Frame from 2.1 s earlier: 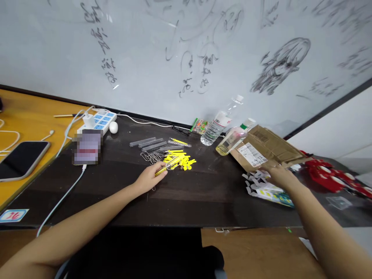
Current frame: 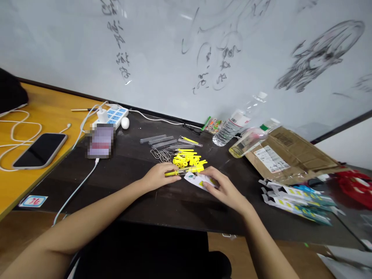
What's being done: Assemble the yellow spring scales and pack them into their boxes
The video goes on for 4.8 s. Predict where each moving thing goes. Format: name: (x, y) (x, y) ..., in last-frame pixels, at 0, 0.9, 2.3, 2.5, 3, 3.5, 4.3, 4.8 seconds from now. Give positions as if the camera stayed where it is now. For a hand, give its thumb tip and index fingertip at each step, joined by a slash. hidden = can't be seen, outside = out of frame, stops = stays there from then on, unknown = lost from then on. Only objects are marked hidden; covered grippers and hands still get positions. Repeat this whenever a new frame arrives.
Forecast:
assembled yellow spring scale: (181, 171) (182, 185) (181, 185) (182, 183) (184, 163) (185, 174) (183, 183) (184, 192)
long white and teal box: (206, 184) (244, 201) (209, 204) (210, 202) (213, 196) (214, 192) (228, 203) (236, 203)
left hand: (180, 178)/(178, 174) (176, 185)/(176, 182) (179, 186)/(174, 179) (178, 185)/(175, 179) (182, 173)/(183, 173) (185, 183)/(189, 179) (178, 189)/(188, 183) (176, 192)/(185, 189)
right hand: (205, 184)/(199, 175) (209, 198)/(196, 191) (196, 189)/(190, 190) (197, 189)/(191, 188) (204, 188)/(198, 183) (201, 188)/(196, 178) (209, 201)/(200, 191) (205, 203)/(196, 194)

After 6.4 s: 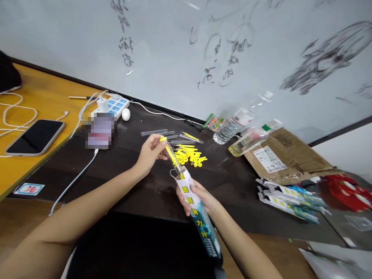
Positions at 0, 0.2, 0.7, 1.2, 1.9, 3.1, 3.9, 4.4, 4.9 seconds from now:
assembled yellow spring scale: (173, 157) (168, 157) (171, 161) (179, 153) (177, 159) (178, 159) (180, 158) (177, 159) (177, 160)
long white and teal box: (198, 213) (197, 211) (193, 205) (193, 189) (195, 193) (197, 194) (188, 198) (187, 201) (182, 203)
left hand: (168, 142)/(163, 140) (163, 138)/(158, 138) (171, 147)/(162, 146) (175, 155)/(178, 152) (173, 154)/(178, 153) (170, 148)/(174, 153) (180, 145)/(180, 156) (177, 145)/(177, 158) (177, 145)/(177, 158)
right hand: (192, 186)/(178, 179) (187, 186)/(174, 181) (180, 182)/(172, 173) (187, 161)/(178, 165) (183, 166)/(171, 165) (185, 165)/(173, 161) (182, 161)/(183, 157) (181, 163)/(183, 162) (178, 166)/(182, 162)

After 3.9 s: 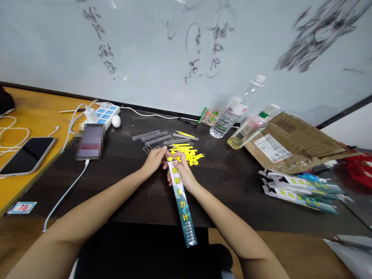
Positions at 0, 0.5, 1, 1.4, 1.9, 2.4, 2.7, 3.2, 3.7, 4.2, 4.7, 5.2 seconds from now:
long white and teal box: (181, 201) (177, 205) (173, 207) (172, 207) (171, 205) (170, 207) (173, 198) (171, 199) (177, 178) (178, 176) (179, 174) (183, 169)
left hand: (168, 146)/(171, 158) (165, 147)/(168, 159) (166, 147)/(168, 160) (170, 151)/(170, 163) (173, 155)/(170, 169) (173, 165)/(166, 173) (170, 148)/(171, 152) (174, 152)/(175, 154) (163, 143)/(168, 143) (163, 142)/(170, 142) (165, 143)/(168, 141) (166, 145)/(165, 145)
right hand: (172, 162)/(173, 158) (169, 166)/(172, 164) (167, 169)/(172, 163) (167, 169)/(174, 163) (170, 165)/(174, 161) (167, 169)/(172, 163) (175, 160)/(181, 157) (173, 160)/(174, 161) (171, 162)/(169, 153) (170, 163)/(168, 157) unknown

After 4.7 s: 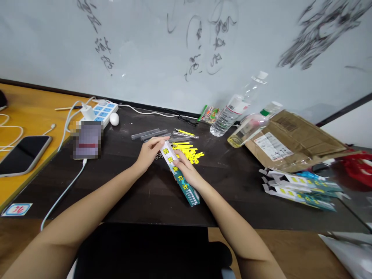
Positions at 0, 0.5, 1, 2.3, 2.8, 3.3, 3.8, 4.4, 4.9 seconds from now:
long white and teal box: (180, 174) (184, 168) (179, 171) (229, 156) (228, 155) (231, 154) stops
left hand: (164, 141)/(167, 139) (166, 143)/(165, 144) (168, 144)/(161, 145) (177, 161)/(179, 152) (179, 167)/(183, 159) (177, 170)/(177, 173) (152, 143)/(153, 145) (162, 149)/(163, 151) (161, 148)/(162, 150)

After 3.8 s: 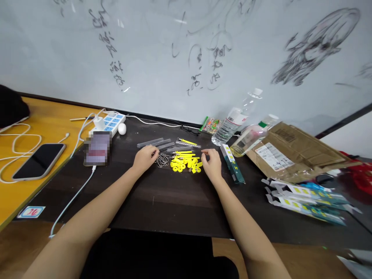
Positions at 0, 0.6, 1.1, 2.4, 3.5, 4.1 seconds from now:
yellow rod with spring: (189, 143) (189, 143) (185, 139) (179, 170) (187, 160) (175, 156)
left hand: (158, 151)/(158, 154) (167, 158)/(167, 160) (166, 157)/(166, 159) (180, 167)/(179, 173) (177, 161)/(179, 159) (173, 157)/(175, 162)
right hand: (204, 155)/(201, 153) (196, 141)/(194, 142) (189, 138)/(188, 139) (183, 169)/(178, 165) (202, 152)/(202, 156) (181, 168)/(181, 168)

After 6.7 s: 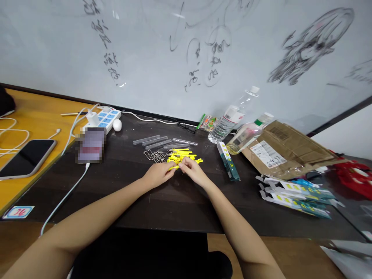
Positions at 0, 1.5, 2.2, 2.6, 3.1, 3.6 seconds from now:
yellow rod with spring: (175, 167) (167, 156) (162, 158) (163, 157) (165, 164) (162, 154)
left hand: (174, 170)/(175, 172) (168, 157)/(168, 159) (162, 161)/(162, 159) (163, 160)/(163, 160) (166, 165)/(161, 170) (162, 155)/(159, 161)
right hand: (178, 164)/(184, 169) (201, 151)/(198, 154) (181, 165)/(179, 167) (180, 166)/(178, 168) (179, 166)/(177, 169) (162, 178)/(163, 177)

